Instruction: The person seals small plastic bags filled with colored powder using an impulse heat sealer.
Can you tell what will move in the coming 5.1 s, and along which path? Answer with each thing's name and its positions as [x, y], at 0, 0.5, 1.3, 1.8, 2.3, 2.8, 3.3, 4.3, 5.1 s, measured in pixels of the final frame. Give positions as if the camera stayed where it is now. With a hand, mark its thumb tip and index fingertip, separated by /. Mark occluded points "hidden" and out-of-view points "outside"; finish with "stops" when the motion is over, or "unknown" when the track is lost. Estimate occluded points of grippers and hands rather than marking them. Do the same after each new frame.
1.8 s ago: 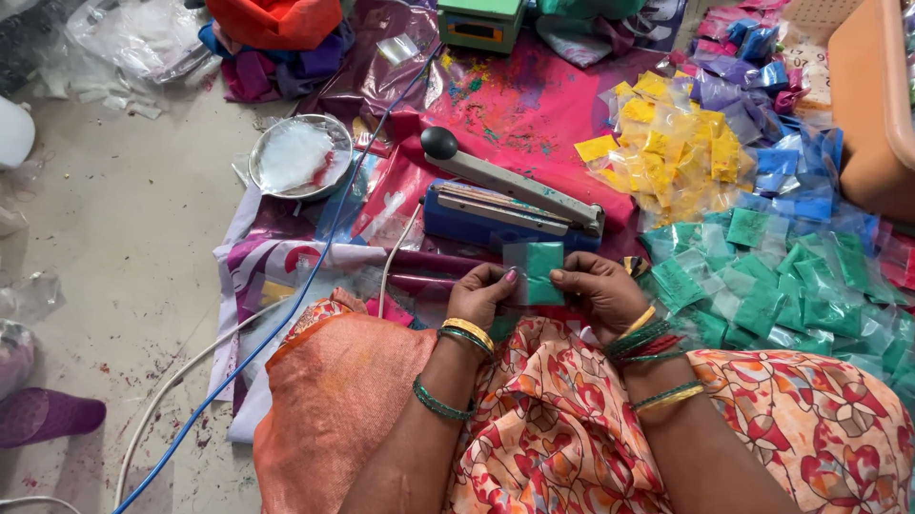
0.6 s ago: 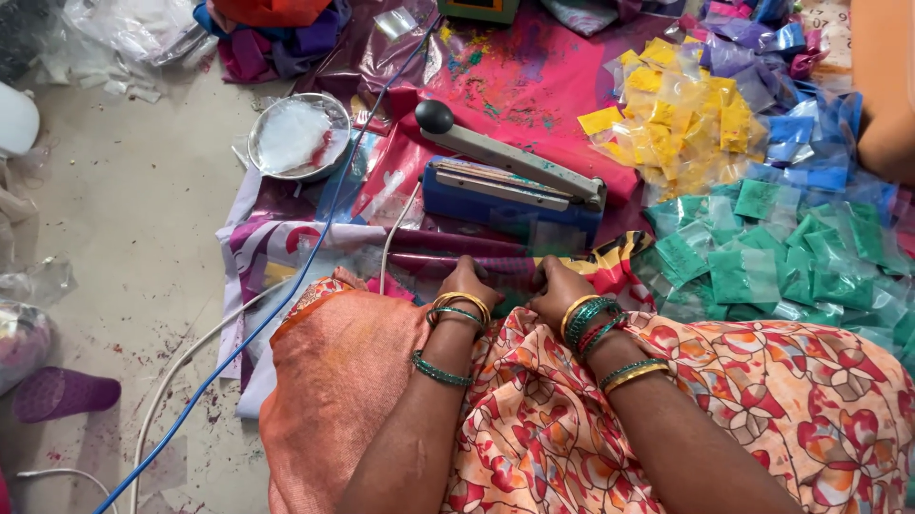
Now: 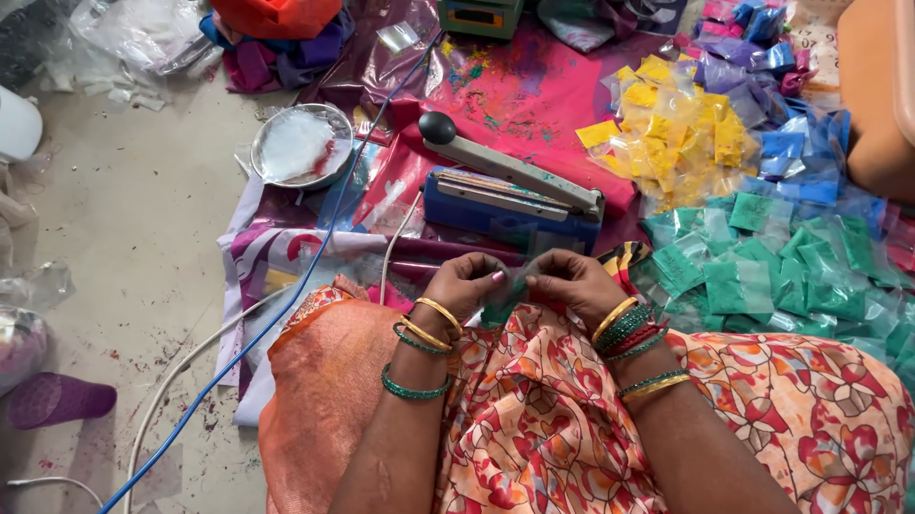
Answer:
green powder packet: [512, 284] [516, 277] [520, 269] [521, 278] [523, 265] [523, 269] [513, 265] [504, 220] [524, 213]
left hand: [501, 276]/[504, 271] [509, 263]/[504, 243] [520, 289]/[516, 264] [513, 274]/[514, 268] [507, 261]/[513, 257] [513, 267]/[515, 263] [497, 254]/[501, 254] [482, 84]/[444, 72] [474, 131]/[451, 114]
right hand: [533, 282]/[528, 274] [535, 271]/[545, 267] [546, 267]/[549, 265] [536, 275]/[539, 272] [542, 267]/[543, 264] [539, 267]/[537, 265] [526, 280]/[521, 269] [521, 233]/[516, 236] [536, 226]/[533, 223]

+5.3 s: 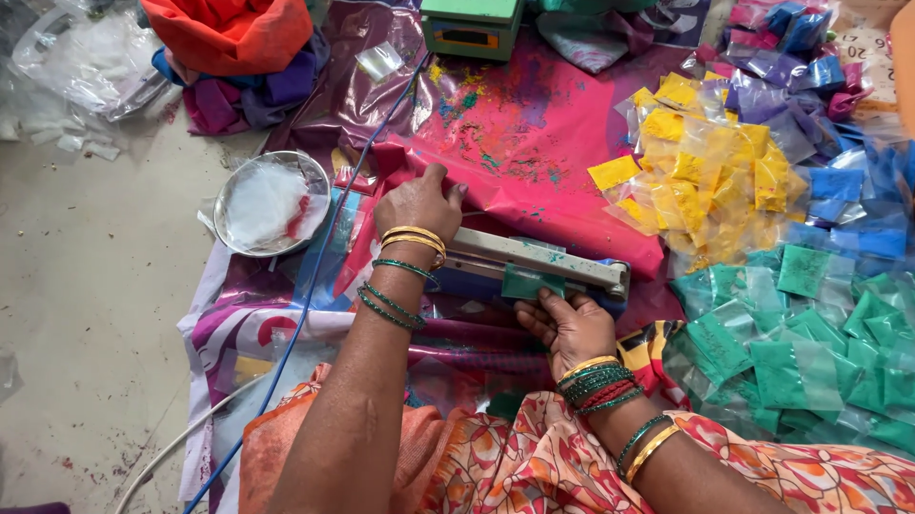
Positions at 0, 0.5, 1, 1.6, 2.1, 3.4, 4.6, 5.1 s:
green powder packet: [533, 278] [538, 276] [538, 276] [538, 287] [533, 302] [561, 384] [548, 375] [557, 386]
left hand: [463, 189]/[438, 177] [459, 186]/[439, 188] [465, 192]/[437, 190] [474, 286]/[450, 278] [508, 307]/[502, 299] [533, 362]/[531, 360] [538, 367]/[535, 354] [549, 375]/[543, 360]
right hand: [547, 291]/[542, 287] [558, 289]/[564, 304] [574, 300]/[561, 307] [556, 289]/[549, 297] [550, 298]/[547, 291] [588, 352]/[584, 349] [577, 360]/[575, 347] [577, 346]/[577, 346]

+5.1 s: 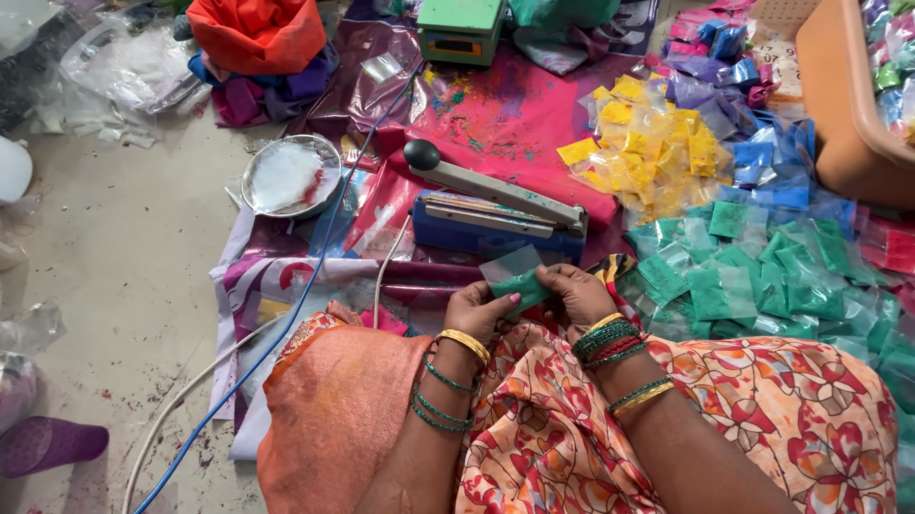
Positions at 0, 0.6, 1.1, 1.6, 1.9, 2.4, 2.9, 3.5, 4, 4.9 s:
green powder packet: [518, 280] [563, 251] [660, 235] [759, 219] stops
green powder packet: hidden hidden hidden [495, 320] [500, 295] [511, 285] [520, 287] [516, 288] [509, 275] [488, 242]
left hand: [517, 296]/[513, 287] [503, 302]/[482, 270] [577, 413]/[575, 371] [488, 309]/[466, 302] [489, 289]/[477, 283] [496, 278]/[489, 274] [506, 289]/[499, 284] [500, 278]/[496, 282] [481, 268]/[478, 273] [438, 190]/[394, 165]
right hand: [539, 272]/[540, 276] [557, 261]/[563, 259] [608, 240]/[612, 234] [519, 316]/[530, 296] [519, 296]/[519, 280] [535, 277]/[533, 272] [540, 275]/[539, 273] [535, 273]/[536, 270] [524, 293]/[523, 277] [500, 252]/[496, 253]

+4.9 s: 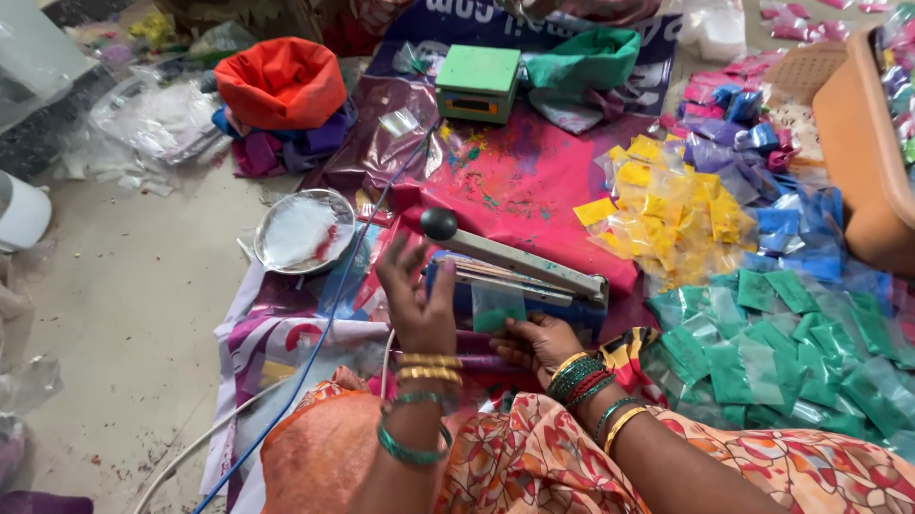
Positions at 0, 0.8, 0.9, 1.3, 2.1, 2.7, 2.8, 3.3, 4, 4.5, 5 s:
green powder packet: [497, 307] [509, 297] [512, 295] [517, 294] [515, 297] [516, 305] [518, 304] [517, 299] [511, 328] [522, 370] [519, 365]
left hand: [449, 265]/[404, 237] [473, 197]/[439, 166] [476, 208]/[444, 170] [473, 219]/[443, 189] [486, 223]/[439, 206] [477, 202]/[441, 165] [438, 232]/[404, 213] [497, 299]/[491, 296] [500, 335]/[500, 327] [510, 360]/[509, 358] [501, 354]/[502, 353]
right hand: [511, 319]/[506, 319] [521, 300]/[518, 298] [524, 300]/[520, 298] [527, 299]/[522, 302] [554, 308]/[541, 316] [546, 312]/[528, 316] [543, 308]/[528, 314] [535, 306]/[530, 305] [519, 333]/[515, 328] [543, 359]/[542, 355] [545, 353]/[542, 352]

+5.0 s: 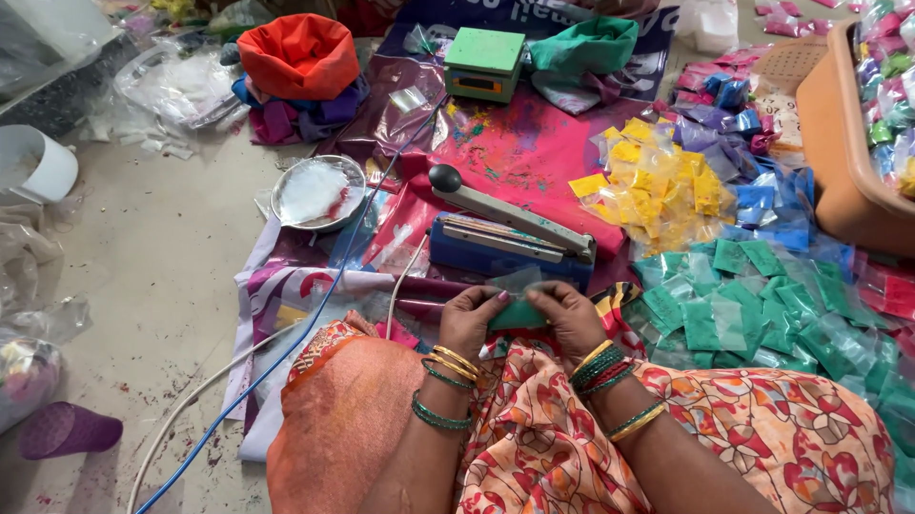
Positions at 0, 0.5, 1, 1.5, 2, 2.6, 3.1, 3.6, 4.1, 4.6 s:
left hand: [501, 294]/[502, 295] [499, 290]/[500, 292] [507, 302]/[504, 304] [507, 299]/[504, 300] [496, 290]/[494, 289] [555, 403]/[570, 401] [573, 392]/[543, 401] [513, 312]/[514, 314] [529, 301]/[508, 267] [510, 291]/[511, 289]
right hand: [540, 292]/[537, 293] [531, 301]/[527, 295] [538, 291]/[540, 287] [544, 289]/[547, 284] [533, 294]/[533, 288] [614, 266]/[627, 258] [546, 307]/[556, 301] [572, 299]/[589, 279] [549, 289]/[552, 285] [543, 286]/[542, 285]

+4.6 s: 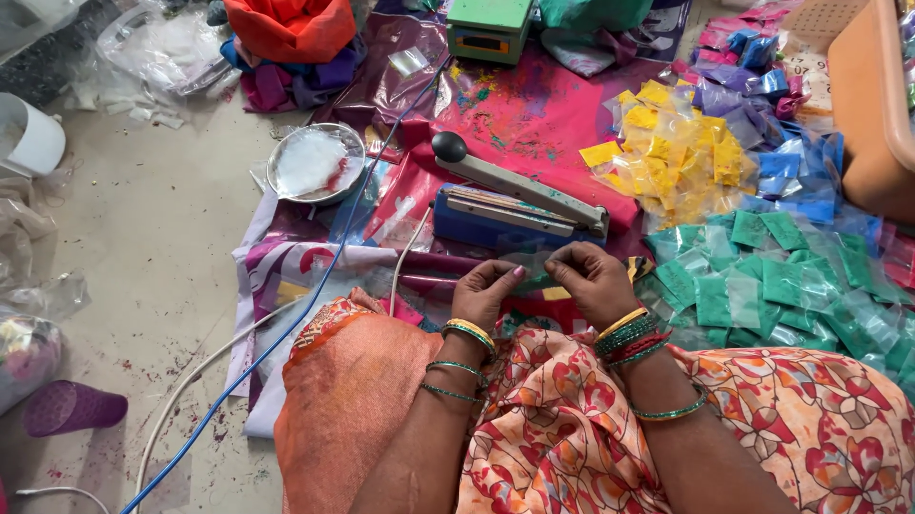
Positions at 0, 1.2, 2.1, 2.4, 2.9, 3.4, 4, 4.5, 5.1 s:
green powder packet: [530, 273] [517, 275] [510, 236] [504, 236] [518, 229] [525, 228] [527, 228] [527, 228] [530, 236]
left hand: [516, 272]/[518, 269] [503, 266]/[498, 270] [454, 182]/[419, 159] [465, 119]/[434, 88] [456, 133]/[440, 101] [439, 146]/[439, 124] [437, 155]/[435, 134] [439, 158]/[434, 131] [484, 224]/[472, 222]
right hand: [551, 266]/[551, 265] [541, 275]/[538, 268] [520, 246]/[517, 247] [518, 243]/[513, 245] [528, 232]/[527, 231] [534, 234]/[532, 233] [533, 241]/[540, 251] [538, 251]/[540, 258] [546, 241]/[538, 246]

